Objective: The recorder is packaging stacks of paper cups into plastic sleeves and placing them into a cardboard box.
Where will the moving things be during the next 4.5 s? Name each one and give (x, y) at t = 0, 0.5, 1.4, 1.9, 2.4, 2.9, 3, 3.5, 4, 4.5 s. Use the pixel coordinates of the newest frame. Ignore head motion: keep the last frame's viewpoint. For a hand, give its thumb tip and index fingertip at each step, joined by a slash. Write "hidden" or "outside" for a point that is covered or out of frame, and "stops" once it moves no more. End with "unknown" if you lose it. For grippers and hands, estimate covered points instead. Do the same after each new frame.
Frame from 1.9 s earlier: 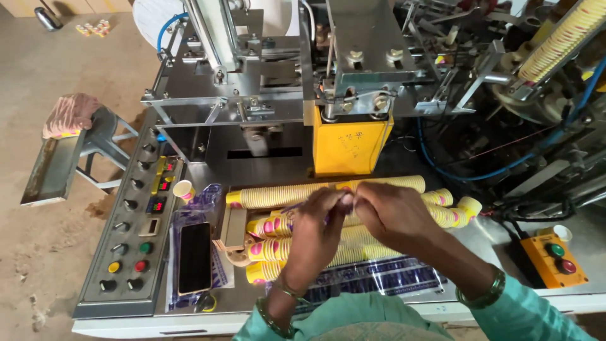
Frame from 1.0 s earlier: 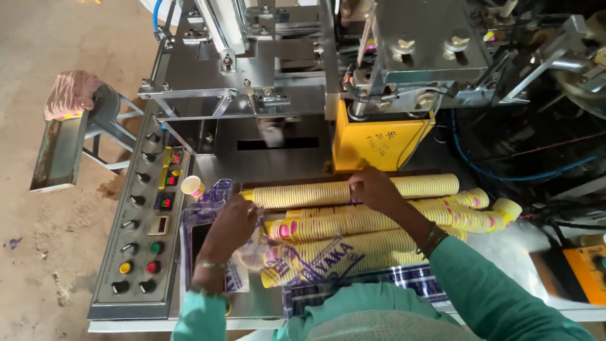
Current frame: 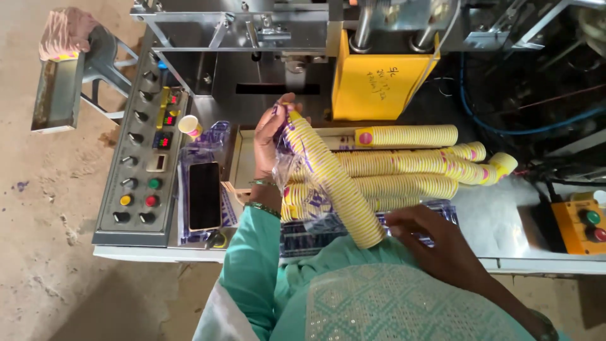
clear plastic sleeve with purple print: (298, 180) (305, 180) (308, 176) (307, 173) (309, 173) (314, 178) (314, 178) (315, 177) (318, 181) (317, 183)
stack of yellow paper cups: (333, 180) (353, 181) (350, 178) (349, 177) (351, 179) (354, 180) (355, 182) (354, 191) (346, 201) (336, 211)
left hand: (276, 107)/(289, 98) (287, 108)/(296, 110) (292, 106)/(302, 107) (293, 106)/(304, 108) (296, 103)/(307, 106) (298, 103)/(309, 108) (300, 103)/(312, 108) (303, 104)/(317, 107) (306, 107)/(320, 108) (306, 110)/(321, 117)
right hand: (391, 240)/(385, 218) (408, 256)/(390, 235) (394, 242)/(381, 222) (389, 230)/(375, 209) (383, 220)/(371, 196) (383, 214)/(367, 189) (382, 213)/(368, 189) (377, 201)/(365, 176) (373, 192)/(358, 166) (372, 183)/(356, 160)

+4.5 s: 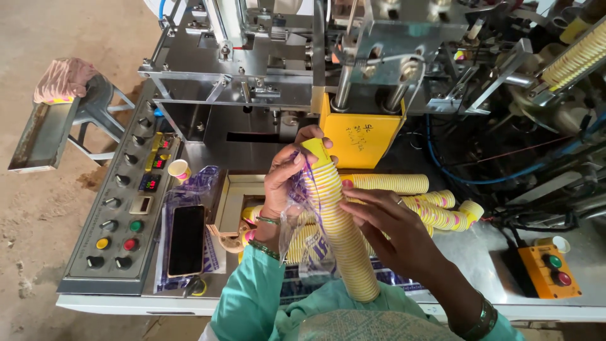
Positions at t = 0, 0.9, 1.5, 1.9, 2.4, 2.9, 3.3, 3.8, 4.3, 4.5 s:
clear plastic sleeve with purple print: (308, 223) (309, 225) (308, 220) (296, 172) (270, 255) (243, 258) (251, 255) (249, 265) (269, 246) (291, 228)
stack of yellow paper cups: (341, 220) (344, 222) (367, 216) (343, 221) (289, 216) (274, 186) (285, 182) (284, 182) (335, 232) (350, 230)
left hand: (299, 157)/(313, 163) (305, 163)/(317, 170) (301, 136)/(306, 126) (275, 111)/(276, 102) (242, 208)/(241, 199) (245, 190)/(238, 191) (248, 183)/(242, 183) (250, 194)/(244, 194) (295, 207)/(297, 201) (313, 178)/(314, 160)
right hand: (358, 223)/(343, 201) (362, 206)/(344, 186) (362, 188)/(373, 138) (335, 195)/(331, 151) (334, 263)/(327, 219) (315, 197)/(304, 167) (332, 180)/(329, 176) (327, 184)/(322, 165) (324, 226)/(322, 182) (338, 181)/(337, 149)

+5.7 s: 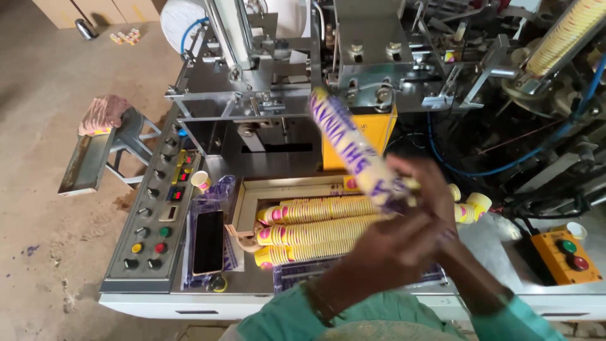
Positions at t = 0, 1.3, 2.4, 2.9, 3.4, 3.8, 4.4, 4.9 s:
clear plastic sleeve with purple print: (360, 153) (473, 218) (396, 245) (374, 235) outside hidden hidden hidden
stack of yellow paper cups: (360, 153) (484, 221) (400, 257) (385, 255) outside hidden hidden hidden
stack of yellow paper cups: (352, 183) (352, 183) (352, 183) (352, 183) (332, 180) (320, 179) (272, 195) (272, 195)
stack of yellow paper cups: (563, 38) (563, 38) (563, 38) hidden hidden hidden outside outside
left hand: (427, 248)/(437, 230) (363, 192)/(368, 181) (380, 188)/(372, 162) (366, 276)/(364, 224) outside (127, 330)/(117, 326) (324, 248)/(323, 240) (313, 232)/(314, 228)
right hand: (396, 204)/(392, 167) (389, 208)/(385, 201) (399, 180)/(393, 176) (391, 191)/(384, 183) (315, 175)/(306, 171) (328, 189)/(323, 177) (559, 11)/outside (544, 37)/(562, 47)

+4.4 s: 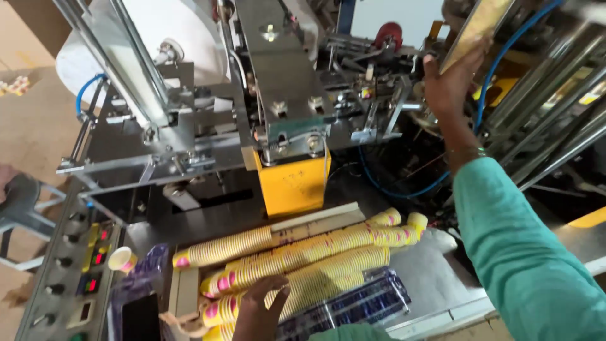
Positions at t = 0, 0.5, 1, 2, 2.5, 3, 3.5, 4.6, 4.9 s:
stack of yellow paper cups: (475, 33) outside (424, 87) (326, 217) (328, 211) (336, 209) (344, 225) stops
clear plastic sleeve with purple print: hidden hidden hidden hidden hidden hidden (326, 317) (341, 308) (348, 273)
left hand: (286, 290)/(283, 282) (272, 276)/(272, 271) (257, 268)/(253, 261) (263, 236)/(262, 232) (285, 229)/(282, 220) (278, 241)/(274, 228) outside (303, 310)/(309, 290) (298, 243)/(298, 230)
right hand: (429, 60)/(486, 40) (424, 77)/(438, 83) (360, 171)/(379, 163) (361, 204)/(368, 189) (297, 238)/(288, 216) (322, 227)/(322, 209) (376, 322)/(376, 311) (381, 301)/(377, 287) (379, 293)/(381, 280)

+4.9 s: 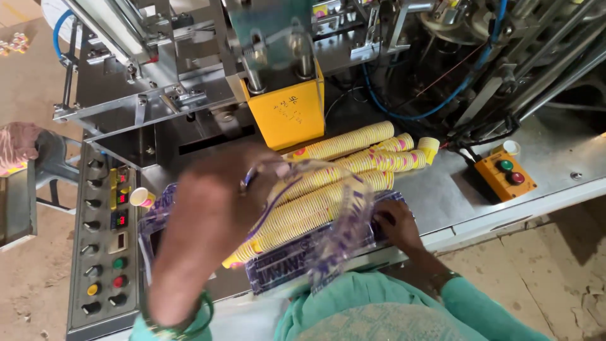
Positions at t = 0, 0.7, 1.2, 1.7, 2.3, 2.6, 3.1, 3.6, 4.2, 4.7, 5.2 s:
stack of yellow paper cups: (233, 187) (233, 187) (233, 187) (233, 187) (279, 220) (324, 243) (327, 264) (321, 276) (310, 273) (239, 160) (324, 239)
clear plastic sleeve with purple print: (331, 204) (301, 193) (315, 247) (276, 228) (276, 252) (295, 255) (264, 208) (259, 208) (263, 198) (243, 164) (316, 226)
left hand: (275, 176)/(273, 163) (285, 202)/(280, 210) (295, 222)/(288, 210) (226, 208)/(229, 213) (234, 222)/(235, 222) (276, 206)/(268, 185) (231, 163)/(232, 149) (244, 170)/(246, 157) (329, 311)/(330, 298) (373, 255)/(377, 238) (311, 212)/(300, 175)
right hand: (380, 219)/(383, 207) (320, 181)/(315, 155) (304, 212)/(311, 212) (275, 188)/(290, 184) (306, 246)/(286, 200) (294, 215)/(283, 170) (311, 240)/(289, 186) (300, 249)/(278, 205) outside/(335, 287) (309, 196)/(312, 174) (345, 219)/(338, 208)

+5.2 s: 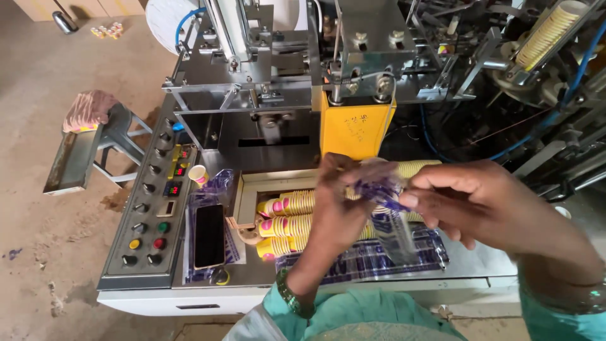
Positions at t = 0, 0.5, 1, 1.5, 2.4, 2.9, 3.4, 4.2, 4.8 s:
stack of yellow paper cups: (390, 223) (436, 234) (367, 228) (385, 234) (400, 219) (165, 337) outside hidden hidden
clear plastic sleeve with purple print: (386, 208) (429, 221) (364, 218) (381, 225) (403, 212) (170, 333) outside hidden hidden
short stack of yellow paper cups: (549, 36) (549, 36) (549, 36) (549, 36) (549, 36) (549, 36) (549, 36) (549, 36) outside
left hand: (384, 196)/(384, 161) (387, 184)/(391, 177) (368, 169)/(365, 159) (369, 180)/(367, 167) (409, 284)/(387, 232) (199, 329)/(204, 328) outside (308, 216)/(307, 210) (308, 226)/(308, 221)
right hand: (416, 208)/(408, 198) (423, 150)/(411, 143) (387, 164)/(392, 167) (383, 172)/(377, 158) (418, 134)/(415, 135) unknown

